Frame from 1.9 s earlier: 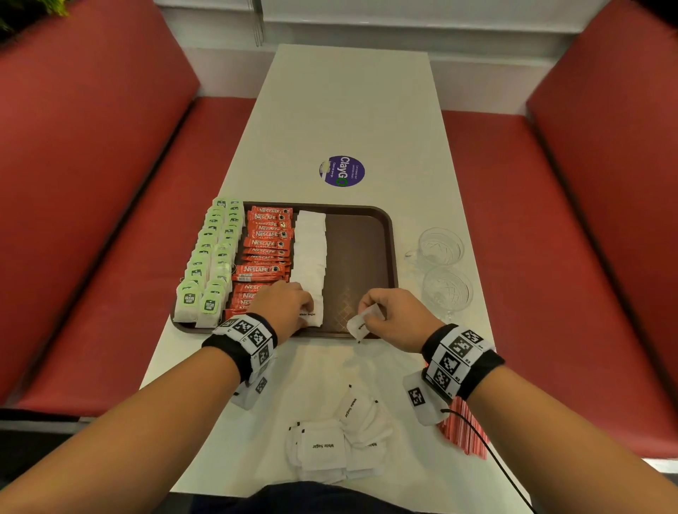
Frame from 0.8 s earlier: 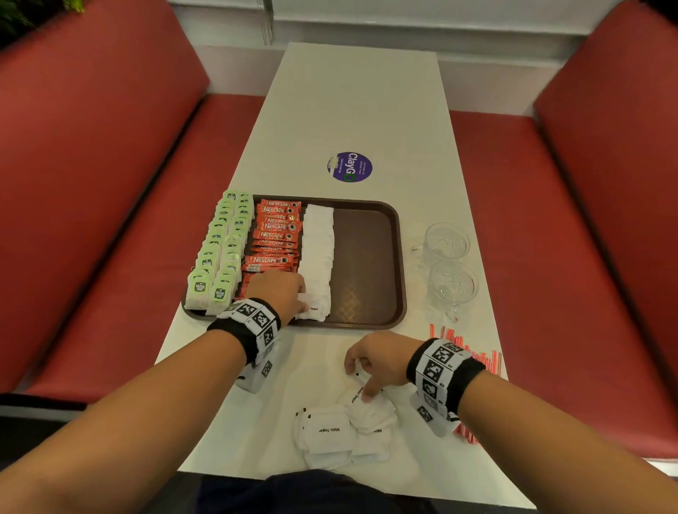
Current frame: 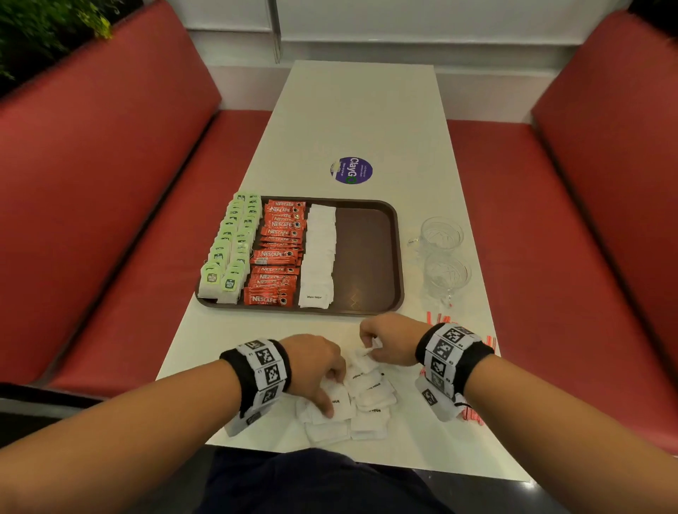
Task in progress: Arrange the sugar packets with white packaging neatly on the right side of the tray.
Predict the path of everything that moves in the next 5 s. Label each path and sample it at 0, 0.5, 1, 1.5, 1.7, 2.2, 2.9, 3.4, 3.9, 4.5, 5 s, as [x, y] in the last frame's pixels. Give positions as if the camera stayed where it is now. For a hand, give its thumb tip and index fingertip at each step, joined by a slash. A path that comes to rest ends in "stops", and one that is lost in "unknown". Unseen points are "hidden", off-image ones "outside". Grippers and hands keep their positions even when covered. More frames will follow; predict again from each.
white sugar packet: [333, 402] [344, 359] [348, 272] [340, 214] [347, 211] [353, 214] [354, 198] hidden hidden hidden hidden
white sugar packet: [366, 357] [376, 343] [366, 271] [373, 236] [365, 237] [361, 239] [370, 224] [348, 208] [350, 215] stops
white sugar packet: hidden hidden [331, 375] [331, 375] [331, 375] [331, 375] [331, 375] [331, 375] [331, 375] [331, 375] [342, 361]
white sugar packet: hidden hidden [363, 371] [363, 371] [363, 371] [363, 371] [363, 371] [363, 371] [363, 371] [359, 373] [364, 354]
left hand: [333, 416]/[336, 384] [344, 364]/[346, 355] [347, 268]/[342, 267] [334, 212]/[334, 208] [342, 211]/[340, 206] [349, 223]/[347, 214] [370, 231]/[364, 230] [341, 212]/[340, 206] [345, 214]/[347, 201] [362, 224]/[360, 222] [338, 374]/[357, 345]
right hand: [370, 354]/[367, 346] [382, 340]/[387, 338] [356, 274]/[355, 278] [371, 249]/[374, 239] [366, 248]/[372, 249] [363, 246]/[364, 247] [371, 231]/[370, 227] [356, 285]/[355, 272] [369, 375]/[359, 355] [364, 368]/[359, 364] [376, 356]/[369, 353]

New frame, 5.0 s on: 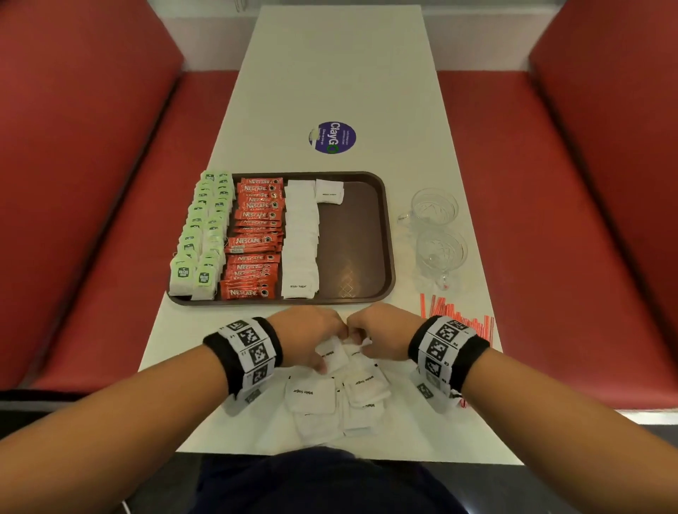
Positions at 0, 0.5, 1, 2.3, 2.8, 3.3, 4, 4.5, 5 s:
white sugar packet: [332, 354] [331, 311] [328, 271] [334, 198] hidden hidden hidden hidden hidden
white sugar packet: [355, 346] [369, 325] [342, 284] [349, 249] [353, 235] [331, 192] [344, 208] [339, 206] [332, 204]
white sugar packet: [367, 385] [367, 385] [367, 385] [367, 385] [367, 385] [367, 385] [363, 386] [358, 365] [389, 324]
left hand: [327, 370]/[347, 336] [328, 316]/[326, 310] [335, 281]/[335, 274] [338, 197]/[337, 187] [374, 190]/[359, 199] [325, 192]/[317, 191] [347, 211]/[342, 202] [362, 234]/[359, 225] [361, 372]/[371, 339]
right hand: [368, 347]/[359, 345] [381, 326]/[373, 325] [342, 273]/[340, 274] [353, 244]/[346, 246] [357, 235]/[357, 236] [350, 261]/[350, 244] [365, 393]/[355, 359] [364, 370]/[365, 354] [396, 331]/[388, 326]

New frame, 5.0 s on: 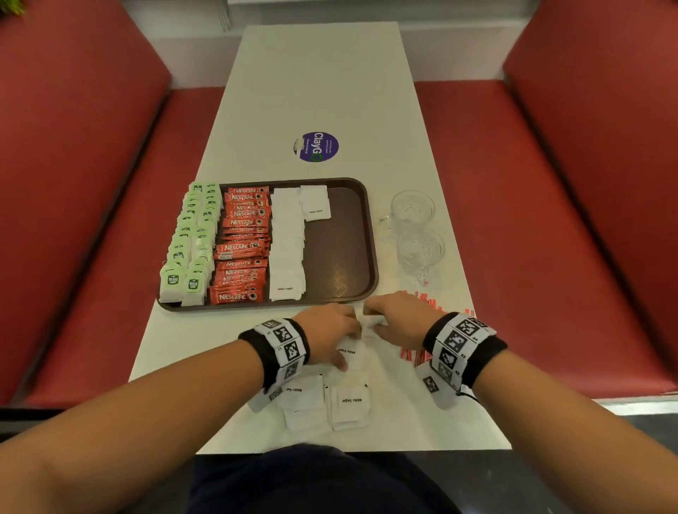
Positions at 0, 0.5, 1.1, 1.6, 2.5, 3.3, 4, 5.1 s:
white sugar packet: [373, 320] [375, 312] [351, 270] [350, 264] [342, 267] [315, 216] [323, 218] [315, 217]
white sugar packet: [349, 351] [344, 308] [331, 267] [317, 211] hidden hidden hidden hidden
white sugar packet: [301, 392] [301, 392] [301, 392] [301, 392] [301, 392] [301, 392] [301, 392] [304, 357]
white sugar packet: [351, 403] [351, 403] [351, 403] [351, 403] [351, 403] [351, 403] [349, 401] [337, 353]
left hand: [348, 367]/[357, 336] [349, 314]/[346, 307] [330, 271]/[315, 274] [314, 210]/[307, 208] [335, 212]/[329, 209] [311, 208]/[307, 207] [315, 225]/[312, 217] [299, 371]/[302, 339]
right hand: [380, 326]/[372, 322] [372, 324]/[368, 310] [342, 267]/[347, 271] [345, 267]/[349, 269] [345, 264]/[346, 263] [334, 325]/[330, 317] [351, 396]/[345, 370] [337, 363]/[347, 346]

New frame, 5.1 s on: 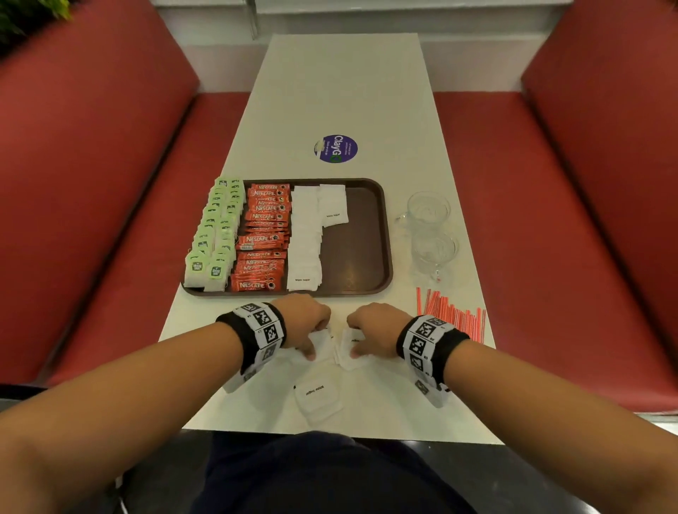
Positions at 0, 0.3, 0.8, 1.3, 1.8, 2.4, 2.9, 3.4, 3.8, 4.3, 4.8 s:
white sugar packet: [319, 344] [316, 325] [331, 275] [339, 269] [335, 221] [341, 221] hidden hidden hidden hidden hidden
white sugar packet: [351, 342] [366, 315] [360, 284] [360, 263] [358, 253] [353, 259] [354, 244] [335, 223] [339, 222] [337, 221] [334, 219]
white sugar packet: hidden [355, 345] [355, 345] [355, 345] [355, 345] [355, 345] [355, 345] [355, 345] [350, 348] [352, 332] [354, 300]
left hand: [314, 358]/[317, 328] [313, 335]/[319, 318] [326, 279]/[326, 274] [343, 265]/[337, 269] [330, 212]/[328, 211] [332, 225]/[338, 221] [358, 238]/[355, 239] [331, 218]/[324, 218] [345, 216]/[336, 205] [354, 223]/[352, 217] [348, 310]/[347, 295]
right hand: [350, 352]/[361, 336] [372, 322]/[370, 316] [345, 295]/[344, 276] [350, 263]/[354, 267] [357, 258]/[365, 261] [356, 256]/[356, 257] [356, 244]/[360, 247] [347, 309]/[352, 298] [354, 354]/[355, 328] [353, 332]/[359, 328] [359, 301]/[357, 301]

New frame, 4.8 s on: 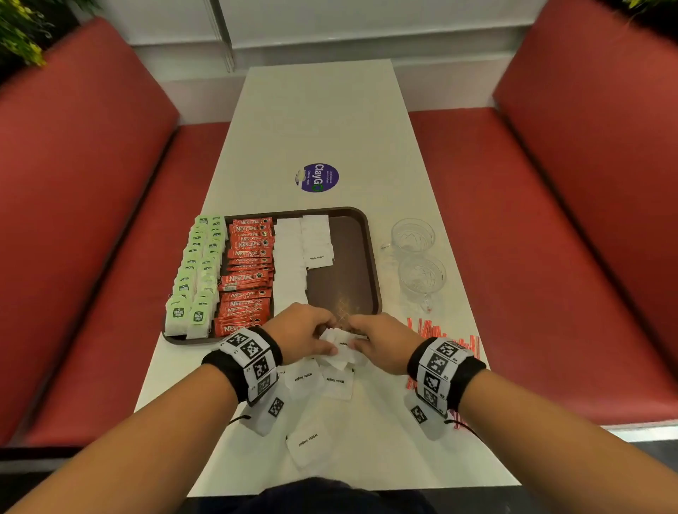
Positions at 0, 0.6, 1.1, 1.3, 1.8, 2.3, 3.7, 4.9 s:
white sugar packet: [343, 339] [353, 321] [350, 303] [352, 293] [345, 294] [338, 291] [326, 266] [318, 269]
white sugar packet: [335, 353] [319, 339] [325, 305] [322, 272] [320, 258] [325, 261] hidden hidden
white sugar packet: [303, 378] [303, 378] [303, 378] [303, 378] [303, 378] [303, 378] [303, 378] [302, 353]
white sugar packet: [337, 384] [337, 384] [337, 384] [337, 384] [337, 384] [337, 384] [334, 374] [347, 352]
left hand: [337, 351]/[335, 334] [329, 322]/[334, 319] [323, 304]/[322, 301] [316, 269]/[313, 269] [316, 257]/[307, 250] [322, 268]/[322, 252] [321, 275]/[325, 266] [311, 363]/[316, 344]
right hand: [349, 341]/[347, 340] [352, 330]/[353, 322] [336, 305]/[337, 307] [342, 295]/[345, 289] [345, 298]/[349, 299] [341, 290]/[341, 288] [336, 382]/[341, 361] [356, 355]/[356, 356]

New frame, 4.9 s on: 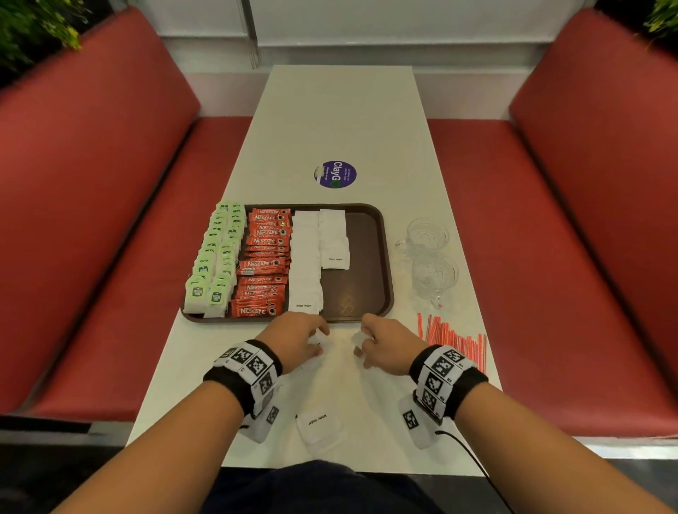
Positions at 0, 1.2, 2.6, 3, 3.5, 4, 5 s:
white sugar packet: [316, 338] [337, 261] hidden hidden hidden hidden hidden
white sugar packet: [360, 339] [367, 289] [362, 282] [334, 266] stops
white sugar packet: [319, 423] [319, 423] [319, 423] [319, 423] [319, 423] [319, 423] [329, 352]
left hand: [324, 347]/[329, 330] [334, 265]/[328, 250] [359, 286]/[352, 284] [329, 269]/[324, 256] [333, 265]/[318, 246] [319, 335]/[308, 333] [328, 357]/[330, 348]
right hand: [368, 343]/[369, 343] [364, 282]/[363, 283] [362, 277]/[365, 276] [332, 327]/[334, 325] [306, 353]/[292, 331] [330, 355]/[331, 353] [363, 357]/[356, 339]

